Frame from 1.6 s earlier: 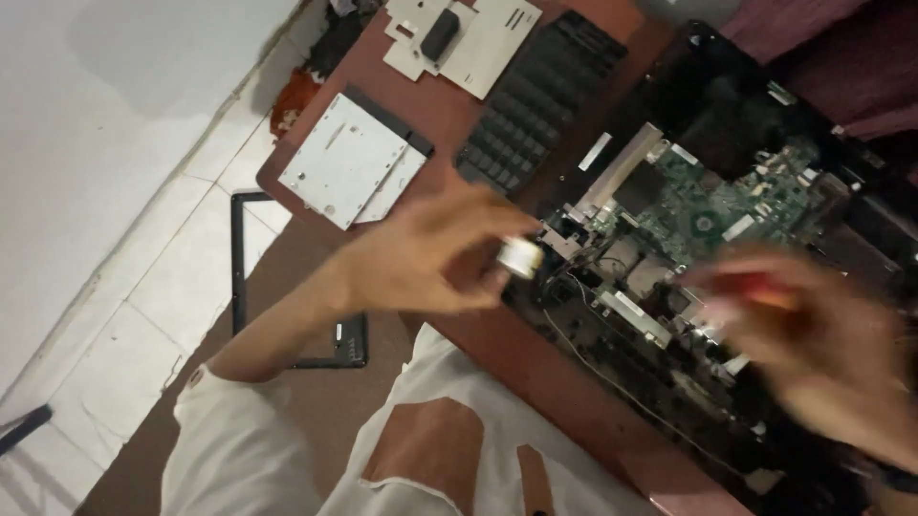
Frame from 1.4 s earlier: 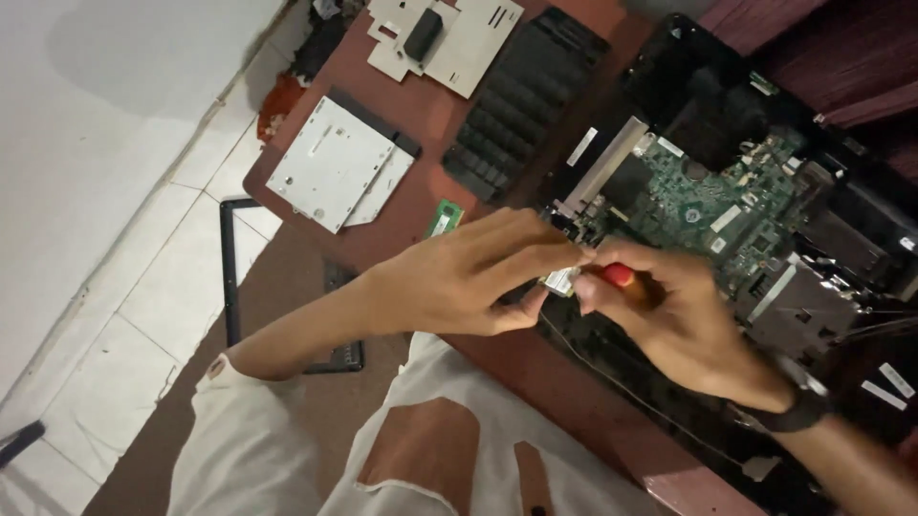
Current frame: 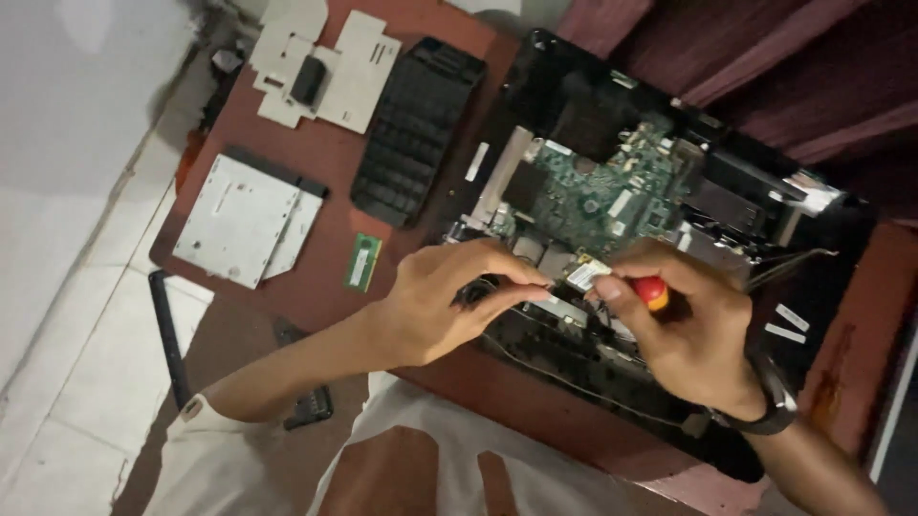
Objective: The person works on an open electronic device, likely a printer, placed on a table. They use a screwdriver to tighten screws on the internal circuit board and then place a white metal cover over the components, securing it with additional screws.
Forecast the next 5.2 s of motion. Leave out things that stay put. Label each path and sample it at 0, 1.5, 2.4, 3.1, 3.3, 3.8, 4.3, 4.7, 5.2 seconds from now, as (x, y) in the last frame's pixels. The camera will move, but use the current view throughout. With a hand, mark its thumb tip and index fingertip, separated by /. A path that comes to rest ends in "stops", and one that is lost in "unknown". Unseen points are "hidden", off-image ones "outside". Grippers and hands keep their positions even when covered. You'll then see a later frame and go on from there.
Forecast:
small wireless card with white label: (587, 274) (627, 268) (660, 170) (665, 185) (663, 186) (671, 186) stops
orange screwdriver with red cap: (653, 294) (685, 269) (796, 208) (786, 208) (791, 208) (787, 210) (782, 212) stops
left hand: (542, 305)/(524, 283) (605, 315)/(656, 228) (659, 199)/(684, 166) (662, 204)/(680, 180) (660, 207)/(675, 184) (667, 198)/(667, 186) (669, 202)/(668, 190) (662, 197)/(663, 192) (652, 193)/(658, 196)
right hand: (600, 283)/(610, 276) (642, 271)/(634, 267) (761, 201)/(751, 187) (748, 200)/(741, 187) (752, 200)/(745, 186) (743, 200)/(740, 184) (741, 200)/(735, 186) (739, 203)/(737, 184) (767, 209)/(747, 177)

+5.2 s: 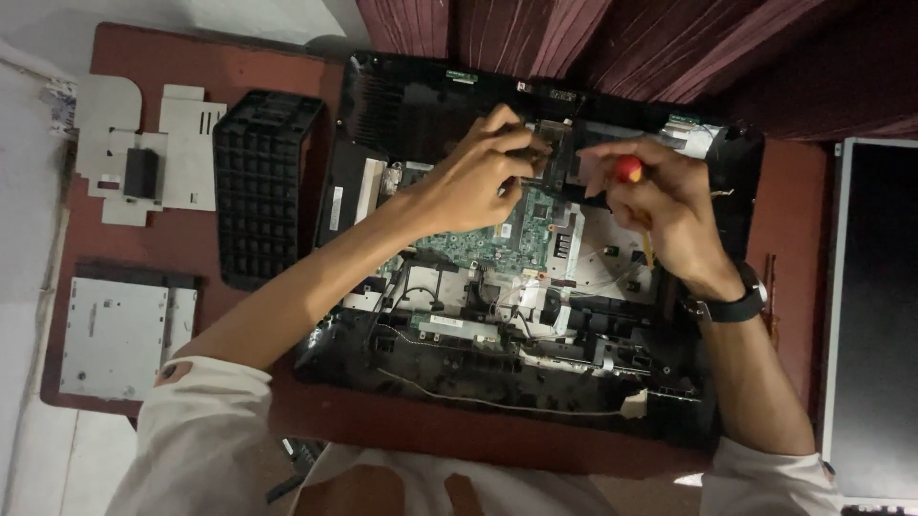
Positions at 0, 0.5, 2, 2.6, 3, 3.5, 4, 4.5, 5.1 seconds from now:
orange screwdriver with red cap: (633, 183) (656, 152) (591, 149) (545, 152) (551, 147) (559, 142) (556, 154) stops
left hand: (520, 183)/(527, 184) (531, 179)/(527, 177) (525, 184)/(531, 179) (525, 183)/(531, 177) (527, 185)/(532, 176) (522, 185)/(532, 177) (527, 185)/(536, 178) (570, 180)/(573, 90) (566, 169)/(567, 82)
right hand: (615, 181)/(589, 151) (652, 176)/(699, 117) (582, 152)/(610, 97) (545, 158)/(543, 112) (552, 150)/(548, 104) (546, 150)/(576, 109) (543, 125)/(595, 121) (493, 133)/(563, 112) (580, 159)/(530, 126)

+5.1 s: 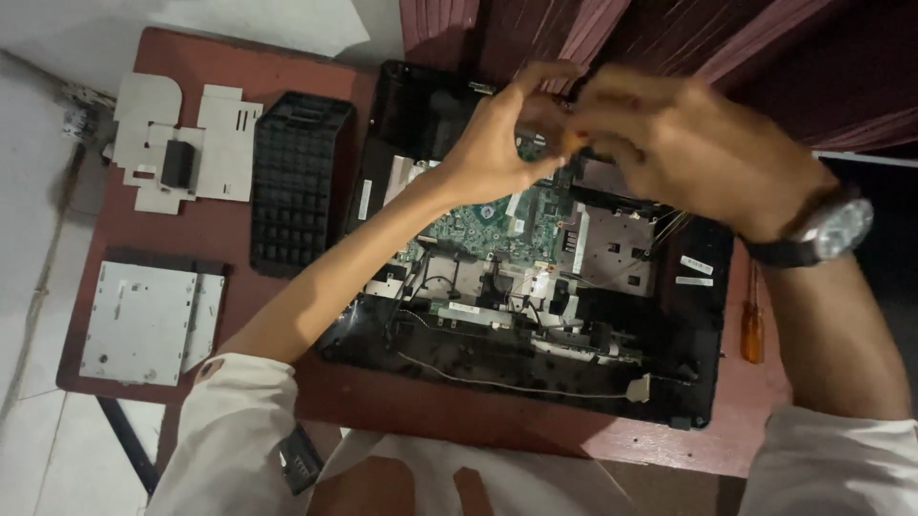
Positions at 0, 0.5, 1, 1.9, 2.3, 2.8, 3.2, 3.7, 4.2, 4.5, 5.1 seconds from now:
orange screwdriver with red cap: (572, 140) (571, 142) (574, 139) (578, 137) (580, 136) (587, 136) (570, 136) (647, 162) (621, 245) (617, 234) (754, 245)
left hand: (578, 158)/(583, 79) (585, 166)/(587, 94) (583, 173)/(584, 84) (580, 171)/(584, 86) (579, 167)/(580, 83) (576, 160)/(581, 78) (583, 165)/(579, 83) (518, 160)/(540, 146) (507, 174)/(516, 175) (496, 160)/(521, 154) (538, 175)/(541, 169)
right hand: (595, 143)/(553, 113) (560, 128)/(596, 101) (600, 140)/(582, 118) (583, 146)/(592, 127) (590, 132)/(591, 119) (599, 126)/(585, 108) (576, 119)/(602, 106) (650, 174)/(667, 157) (630, 261)/(646, 260) (626, 255)/(645, 244) (750, 261)/(746, 264)

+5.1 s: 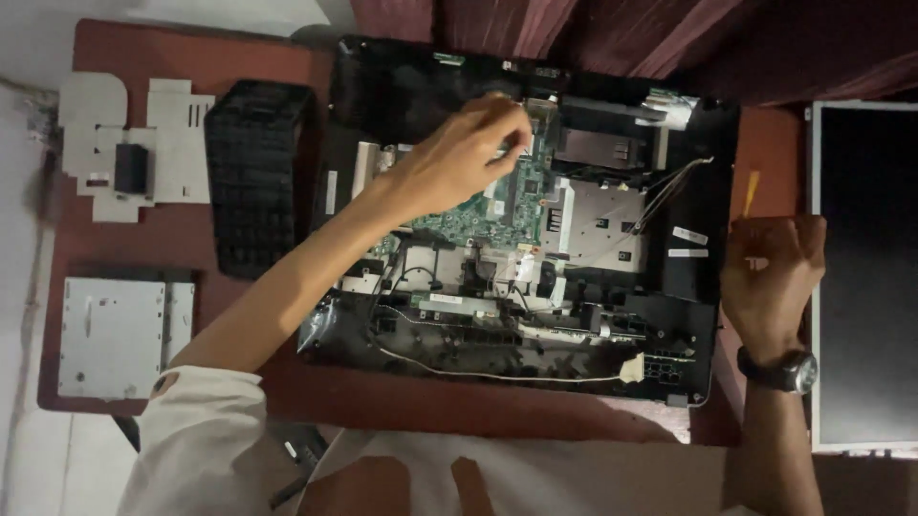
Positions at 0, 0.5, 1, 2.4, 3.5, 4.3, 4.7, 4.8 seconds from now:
left hand: (513, 156)/(515, 150) (534, 131)/(529, 111) (493, 157)/(500, 125) (499, 221)/(503, 148) (496, 130)/(506, 77) (515, 144)/(527, 63) stops
right hand: (745, 231)/(741, 234) (536, 170)/(548, 138) (530, 155)/(529, 155) (532, 173)/(526, 172) stops

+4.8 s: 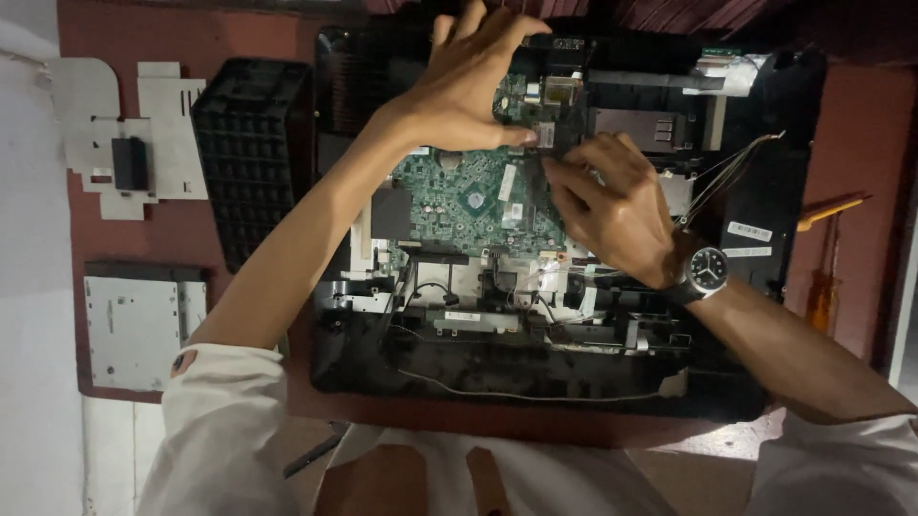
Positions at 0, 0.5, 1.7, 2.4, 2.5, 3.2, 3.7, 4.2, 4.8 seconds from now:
left hand: (532, 140)/(543, 33) (530, 141)/(539, 40) (494, 88)/(508, 92) (492, 86)/(503, 93) (490, 85)/(504, 94) (490, 84)/(505, 94) (490, 87)/(501, 96) (488, 85)/(507, 91) (475, 81)/(499, 96)
right hand: (555, 171)/(550, 169) (554, 171)/(547, 173) (547, 163)/(545, 138) (544, 157)/(539, 130) (545, 157)/(536, 130) (550, 158)/(534, 127) (548, 154)/(537, 126) (552, 162)/(535, 125) (546, 148)/(533, 126)

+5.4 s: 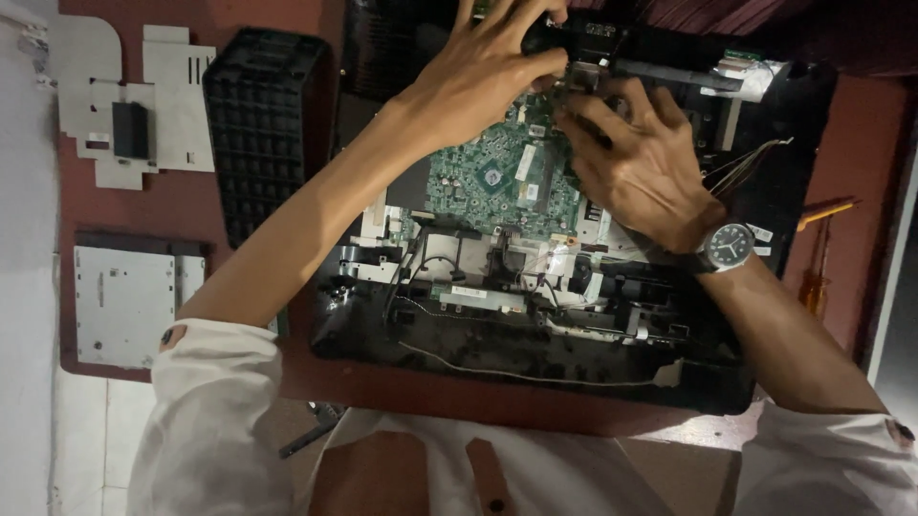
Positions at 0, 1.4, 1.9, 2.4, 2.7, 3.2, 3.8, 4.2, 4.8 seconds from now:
green RAM stick: (278, 322) (278, 322) (278, 322) (278, 322) (278, 322) (258, 312) (498, 188) (526, 183) (534, 182)
left hand: (518, 65)/(542, 71) (514, 60)/(537, 77) (492, 78)/(508, 52) (61, 143)/(49, 141) (213, 308)/(213, 278) (267, 329)/(246, 310) (494, 197)/(516, 156) (526, 195)/(526, 159) (530, 194)/(527, 144)
right hand: (582, 145)/(562, 112) (572, 143)/(569, 125) (621, 166)/(623, 135) (518, 237)/(516, 208) (534, 287)/(536, 266) (609, 241)/(622, 222) (583, 213)/(559, 213) (584, 201)/(564, 211) (584, 180)/(544, 181)

